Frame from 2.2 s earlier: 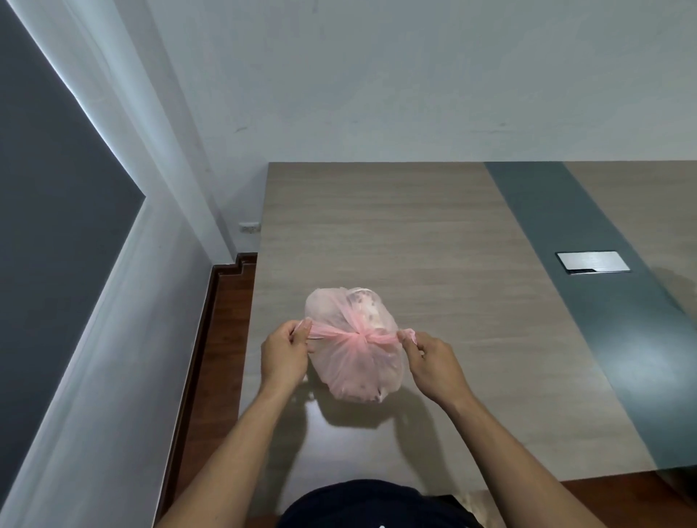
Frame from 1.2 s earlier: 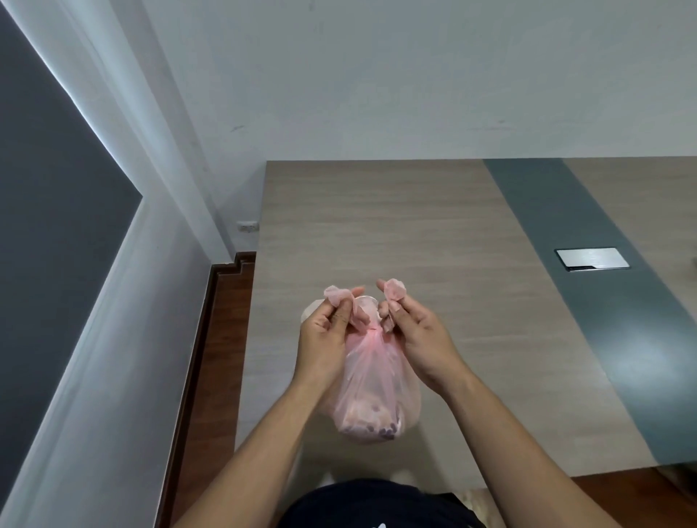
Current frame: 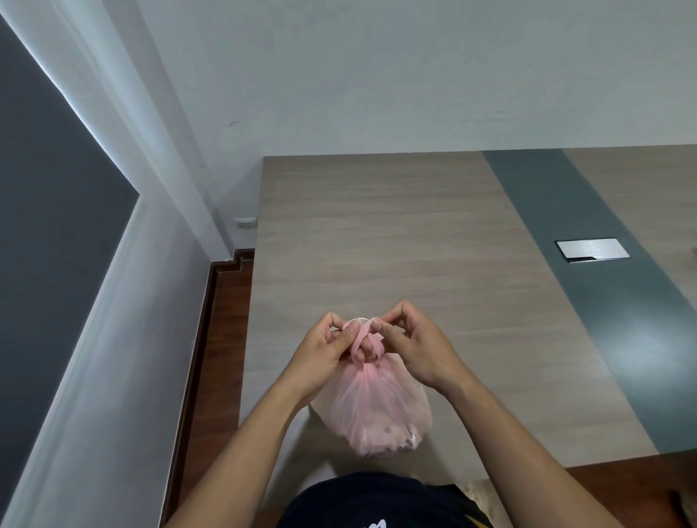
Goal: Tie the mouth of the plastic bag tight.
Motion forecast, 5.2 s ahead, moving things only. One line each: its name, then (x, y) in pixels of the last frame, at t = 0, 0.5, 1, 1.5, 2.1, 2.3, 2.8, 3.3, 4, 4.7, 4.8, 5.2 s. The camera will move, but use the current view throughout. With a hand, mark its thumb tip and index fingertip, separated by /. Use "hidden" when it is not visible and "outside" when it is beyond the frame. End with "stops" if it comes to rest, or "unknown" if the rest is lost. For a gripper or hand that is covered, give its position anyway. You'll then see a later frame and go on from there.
pink plastic bag of trash: (372, 394) (368, 386) (373, 392) (373, 394) (364, 368) (364, 368) (361, 368) (395, 389) (386, 450) outside outside outside
left hand: (357, 324)/(351, 336) (366, 338)/(365, 340) (365, 335)/(361, 337) (362, 349)/(355, 351) (345, 356)/(341, 361) (364, 365)/(353, 363) (364, 381)/(370, 375) (404, 381)/(407, 370) (397, 459)/(383, 436) outside outside outside
right hand: (373, 322)/(381, 329) (383, 332)/(392, 332) (381, 344)/(380, 363) (371, 350)/(382, 352) (401, 354)/(408, 363) (400, 350)/(405, 360) (397, 367)/(399, 375) (435, 374)/(427, 362) (414, 422)/(417, 423) outside outside outside

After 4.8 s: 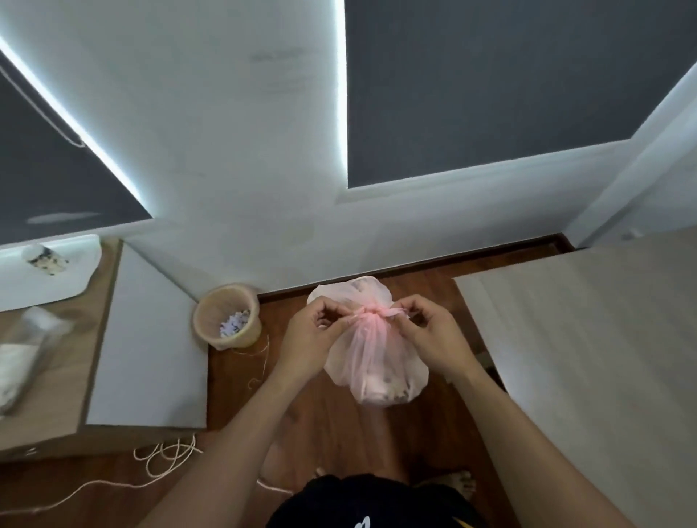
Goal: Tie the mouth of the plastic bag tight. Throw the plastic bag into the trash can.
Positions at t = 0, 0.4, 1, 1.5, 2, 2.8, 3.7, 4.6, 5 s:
pink plastic bag of trash: (371, 343) (293, 349) (260, 322) (268, 315) (287, 334) (273, 317) stops
left hand: (353, 322)/(348, 317) (249, 326)/(240, 325) (220, 284)/(212, 285) (233, 284)/(233, 281) (262, 315)/(265, 313) (219, 297)/(224, 292) (74, 303)/(85, 296) outside outside
right hand: (392, 316)/(392, 316) (281, 321)/(283, 321) (249, 283)/(245, 279) (257, 280)/(255, 280) (276, 313)/(277, 313) (249, 293)/(248, 291) (136, 269)/(134, 268) (10, 315)/(2, 316) outside/(2, 310)

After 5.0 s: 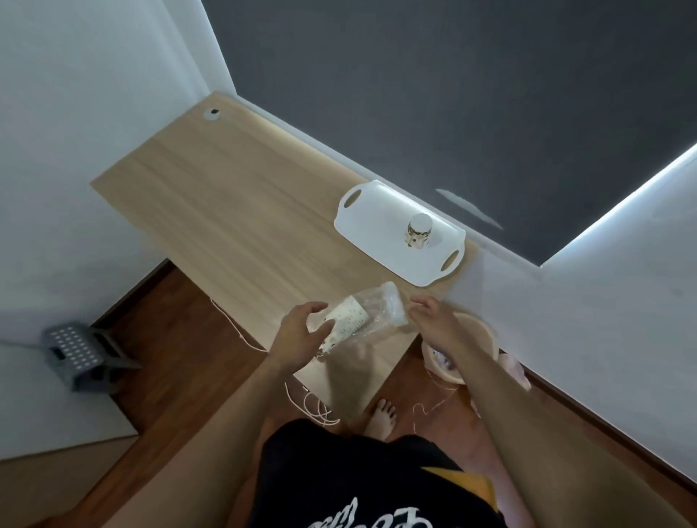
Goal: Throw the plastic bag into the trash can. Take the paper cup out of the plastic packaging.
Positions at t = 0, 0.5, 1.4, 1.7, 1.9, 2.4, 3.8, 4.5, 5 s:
clear plastic cup sleeve: (355, 318) (346, 323) (325, 304) (332, 286) (341, 272) (340, 268) (323, 234) (362, 216) (350, 206)
stack of patterned paper cups: (348, 316) (346, 320) (321, 295) (327, 274) (337, 261) (335, 255) (361, 230) (380, 233) (426, 205)
stack of patterned paper cups: (328, 339) (327, 328) (297, 293) (309, 275) (318, 256) (318, 252) (303, 247) (333, 235) (325, 226)
left hand: (331, 323)/(326, 308) (335, 351)/(323, 308) (284, 302)/(310, 287) (297, 290)/(326, 271) (317, 279)/(338, 252) (319, 269)/(332, 252) (326, 225)/(320, 230) (353, 204)/(355, 211) (343, 197)/(346, 199)
right hand: (408, 306)/(410, 297) (378, 326)/(391, 325) (349, 333)/(339, 329) (320, 287)/(312, 298) (341, 274)/(333, 273) (335, 277)/(326, 281) (371, 237)/(374, 236) (356, 234)/(370, 223) (406, 206)/(431, 204)

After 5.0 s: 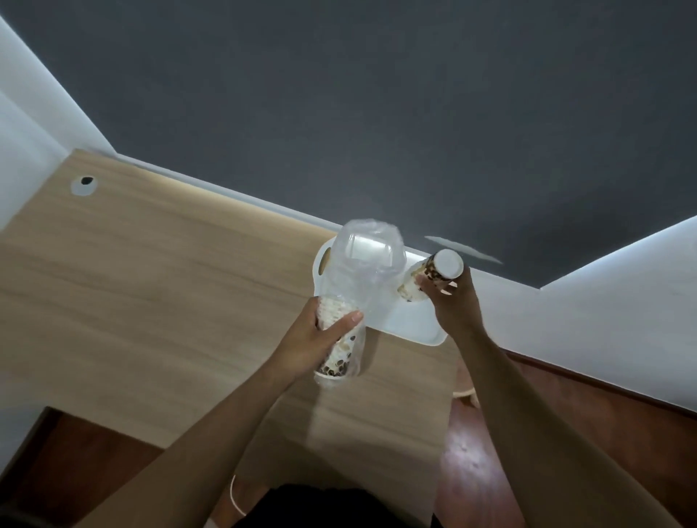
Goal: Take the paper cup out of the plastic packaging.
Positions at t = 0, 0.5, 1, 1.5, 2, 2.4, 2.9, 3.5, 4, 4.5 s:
clear plastic cup sleeve: (353, 299) (347, 303) (356, 312) (385, 363) (402, 372) (386, 359) (308, 351) (355, 325) (355, 308) (350, 306)
stack of patterned paper cups: (438, 272) (417, 287) (399, 289) stops
stack of patterned paper cups: (338, 343) (326, 347) (326, 334) (351, 352) (370, 354) (389, 351) (447, 326) (383, 333) (390, 311) (410, 282)
left hand: (360, 310)/(353, 300) (354, 323)/(325, 310) (354, 338)/(323, 323) (372, 386)/(355, 352) (395, 425)/(388, 340) (349, 380)/(336, 357) (295, 367)/(294, 379) (355, 347)/(361, 340) (364, 322)/(368, 302) (357, 321)/(362, 299)
right hand: (417, 279)/(439, 266) (399, 289)/(422, 281) (439, 290)/(429, 292) (425, 384)/(411, 409) (416, 400)/(411, 394) (441, 381)/(456, 414) (480, 342)/(477, 371) (415, 348)/(422, 314) (385, 347)/(397, 296) (399, 300)/(423, 271)

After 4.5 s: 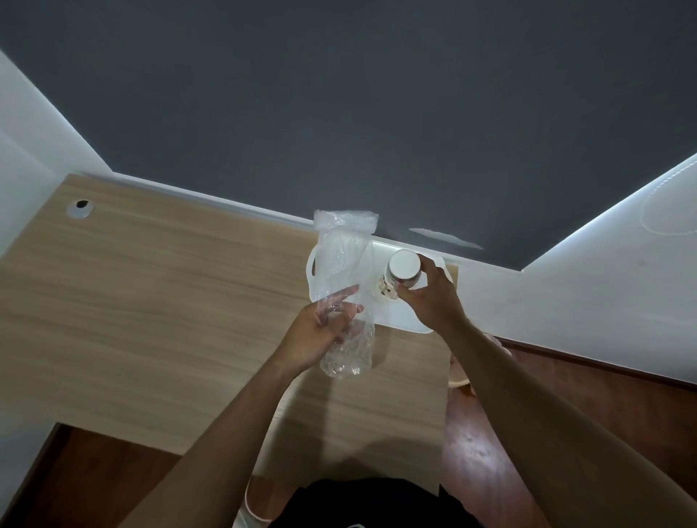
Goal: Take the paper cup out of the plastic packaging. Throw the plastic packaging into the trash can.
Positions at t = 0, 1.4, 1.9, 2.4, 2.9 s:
clear plastic cup sleeve: (345, 294) (421, 319) (496, 358) (512, 366) (506, 351)
stack of patterned paper cups: (401, 271) hidden (383, 266) stops
left hand: (352, 308)/(356, 287) (403, 335)/(392, 290) (477, 351)/(462, 317) (504, 351)/(482, 336) (499, 343)/(478, 331)
right hand: (391, 287)/(411, 259) (437, 346)/(435, 338) (521, 375)/(512, 369) (528, 372)/(528, 372) (519, 353)/(510, 366)

